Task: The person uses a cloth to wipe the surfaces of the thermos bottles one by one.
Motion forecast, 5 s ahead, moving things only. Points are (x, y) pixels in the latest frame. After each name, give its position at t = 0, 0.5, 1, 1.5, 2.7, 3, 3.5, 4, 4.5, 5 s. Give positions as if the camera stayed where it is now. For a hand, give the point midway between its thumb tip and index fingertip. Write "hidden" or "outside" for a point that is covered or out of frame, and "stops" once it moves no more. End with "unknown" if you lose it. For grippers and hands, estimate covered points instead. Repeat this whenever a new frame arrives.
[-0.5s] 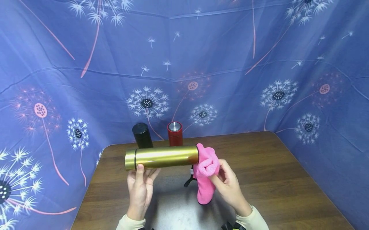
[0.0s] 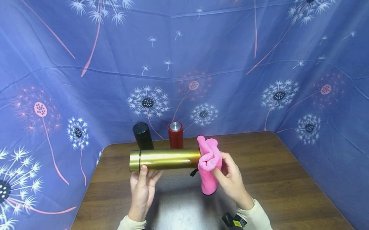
gold thermos bottle: (165, 159) (167, 163) (168, 163) (167, 160) (176, 146) (193, 140) (209, 135) (212, 141) stops
pink cloth: (209, 164) (209, 163) (210, 173) (208, 178) (228, 178) (228, 178) (233, 180) stops
left hand: (147, 164) (149, 165) (148, 164) (146, 163) (162, 144) (188, 131) (213, 122) (218, 127) (218, 129) (209, 139)
right hand: (215, 163) (215, 160) (212, 163) (214, 172) (239, 177) (240, 178) (244, 179) stops

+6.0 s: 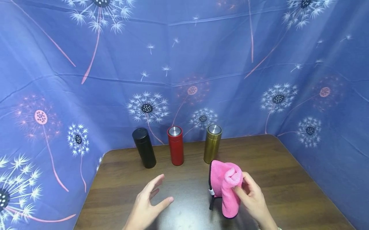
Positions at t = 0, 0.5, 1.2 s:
pink cloth: (227, 185) (233, 172) (213, 182)
right hand: (237, 183) (240, 174) (219, 184)

